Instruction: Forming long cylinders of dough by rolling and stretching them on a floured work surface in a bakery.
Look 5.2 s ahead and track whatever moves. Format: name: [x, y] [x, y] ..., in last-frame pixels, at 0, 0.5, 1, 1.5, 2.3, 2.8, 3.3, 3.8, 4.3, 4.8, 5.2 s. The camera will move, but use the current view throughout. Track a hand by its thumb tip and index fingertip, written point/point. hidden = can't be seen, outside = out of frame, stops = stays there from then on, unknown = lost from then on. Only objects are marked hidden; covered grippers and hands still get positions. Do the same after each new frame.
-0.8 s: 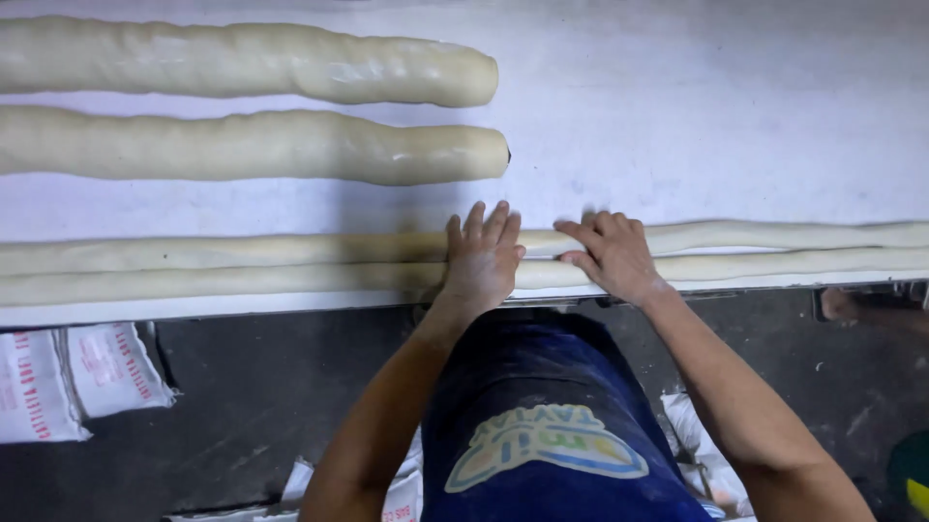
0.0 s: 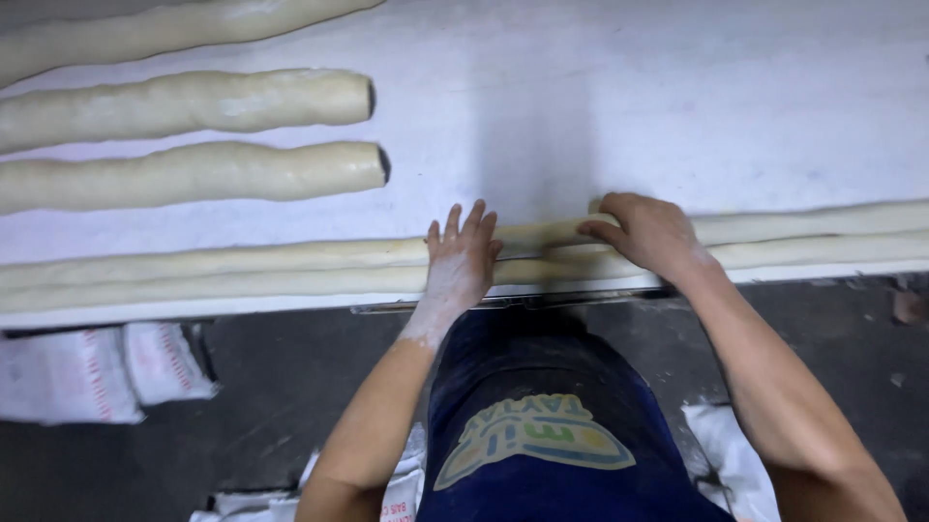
long thin folded dough rope: [406, 255] [402, 248] [499, 248] [544, 238] [667, 244] [647, 243] [718, 239] [778, 235] [761, 237] [811, 233] [778, 229]
left hand: [497, 241]/[491, 210] [495, 248]/[496, 225] [600, 239]/[597, 215] [658, 246]/[657, 226] [818, 230]/[807, 204] [849, 229]/[848, 204] outside outside outside outside outside
right hand: [586, 224]/[601, 212] [547, 256]/[542, 226] [730, 237]/[739, 208] [737, 233]/[744, 210] [856, 223]/[860, 194] [881, 231]/[887, 200] outside outside outside outside outside

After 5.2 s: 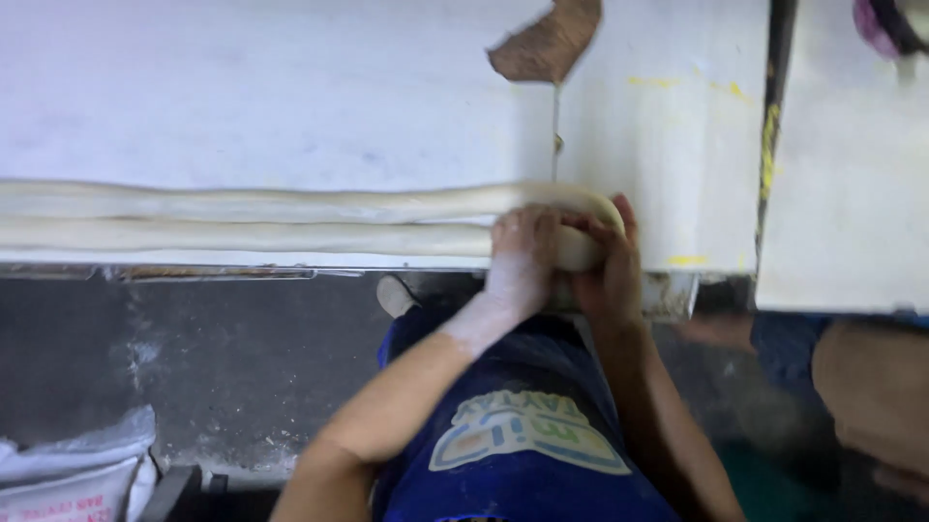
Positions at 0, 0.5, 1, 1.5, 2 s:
long thin folded dough rope: [312, 207] [305, 215] [297, 210] [166, 232] [109, 259]
left hand: [551, 260]/[558, 217] [535, 251]/[543, 226] [515, 219]/[514, 200] [437, 228]/[424, 218] [295, 220]/[285, 211]
right hand: [592, 216]/[622, 190] [620, 222]/[644, 179] [569, 222]/[569, 187] [543, 219]/[536, 200] [385, 197]/[370, 176]

